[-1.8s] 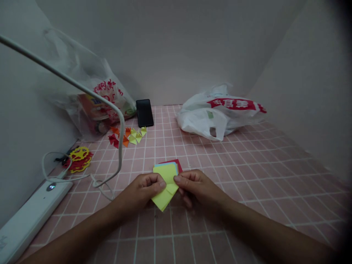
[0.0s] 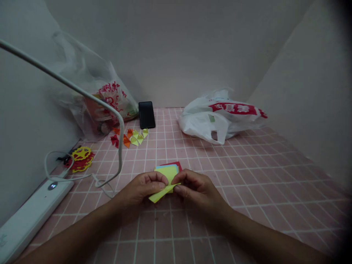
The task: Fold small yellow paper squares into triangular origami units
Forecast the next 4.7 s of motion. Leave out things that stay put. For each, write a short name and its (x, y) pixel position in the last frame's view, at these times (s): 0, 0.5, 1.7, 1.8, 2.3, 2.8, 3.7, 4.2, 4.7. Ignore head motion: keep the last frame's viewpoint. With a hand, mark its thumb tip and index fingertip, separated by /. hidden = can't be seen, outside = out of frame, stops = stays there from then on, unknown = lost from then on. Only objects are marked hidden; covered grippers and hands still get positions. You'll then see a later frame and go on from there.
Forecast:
folded yellow origami paper: (164, 192) (164, 184) (162, 184) (163, 184) (161, 184) (162, 182) (164, 181) (168, 181) (173, 187)
left hand: (169, 184)/(166, 186) (171, 190)/(165, 180) (168, 185)/(162, 183) (167, 184)/(162, 183) (166, 183)/(161, 183) (169, 186)/(163, 177) (170, 189)/(165, 172) (164, 180)/(158, 166) (170, 186)/(165, 189)
right hand: (173, 188)/(174, 188) (174, 182)/(178, 188) (173, 185)/(177, 197) (174, 184)/(178, 197) (174, 185)/(179, 200) (176, 186)/(180, 203) (172, 186)/(178, 197) (167, 192)/(174, 194) (171, 189)/(174, 190)

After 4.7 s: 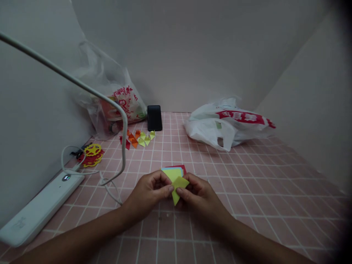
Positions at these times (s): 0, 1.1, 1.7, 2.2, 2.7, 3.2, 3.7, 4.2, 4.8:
folded yellow origami paper: (178, 188) (172, 195) (171, 193) (171, 192) stops
left hand: (175, 187)/(170, 189) (173, 183)/(170, 181) (173, 182)/(170, 180) (172, 182)/(167, 180) (174, 183)/(171, 181) (172, 184)/(169, 183) (172, 180)/(169, 188) (172, 181)/(170, 186) (172, 181)/(171, 190)
right hand: (176, 189)/(179, 191) (180, 194)/(175, 198) (182, 194)/(176, 196) (177, 187)/(176, 194) (177, 185)/(181, 193) stops

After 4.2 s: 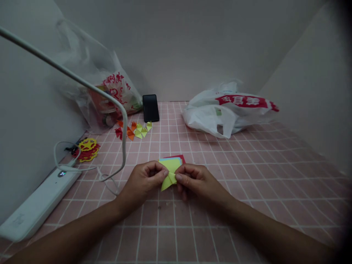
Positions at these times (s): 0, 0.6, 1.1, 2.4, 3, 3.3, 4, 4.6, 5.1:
left hand: (170, 172)/(168, 176) (170, 171)/(169, 180) (169, 171)/(168, 178) (170, 173)/(168, 173) (169, 172)/(167, 169) (169, 171)/(167, 170) (168, 171)/(164, 169) (172, 175)/(169, 182) (171, 171)/(167, 179)
right hand: (174, 175)/(176, 182) (174, 175)/(179, 183) (174, 175)/(177, 178) (179, 177)/(177, 176) (180, 179)/(176, 180) (180, 179)/(175, 181) (176, 171)/(175, 178) (175, 173)/(178, 178) (175, 176)/(178, 180)

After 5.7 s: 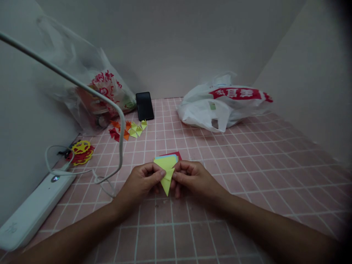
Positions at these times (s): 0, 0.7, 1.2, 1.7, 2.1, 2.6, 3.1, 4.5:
left hand: (168, 172)/(163, 179) (169, 176)/(163, 182) (169, 174)/(163, 181) (165, 170)/(162, 165) (164, 169)/(160, 163) (168, 176)/(166, 169) (168, 176)/(167, 181) (168, 172)/(163, 177)
right hand: (169, 175)/(173, 177) (168, 175)/(173, 184) (169, 174)/(172, 183) (169, 171)/(173, 178) (168, 176)/(173, 181) (168, 177)/(172, 185) (169, 174)/(173, 183) (171, 175)/(176, 182)

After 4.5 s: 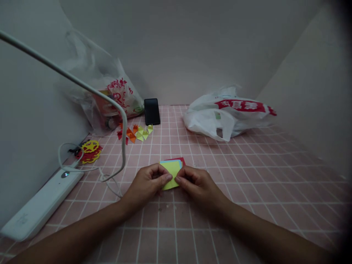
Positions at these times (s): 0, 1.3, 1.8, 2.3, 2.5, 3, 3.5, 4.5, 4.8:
folded yellow origami paper: (171, 183) (173, 181) (178, 180) (179, 178) (175, 179) (179, 175) (182, 173) stops
left hand: (173, 176)/(168, 181) (173, 179)/(173, 181) (174, 180)/(172, 181) (175, 180)/(173, 183) (173, 177)/(170, 186) (156, 158)/(159, 152) (96, 148)/(96, 143) (126, 167)/(130, 161) (127, 172)/(131, 164)

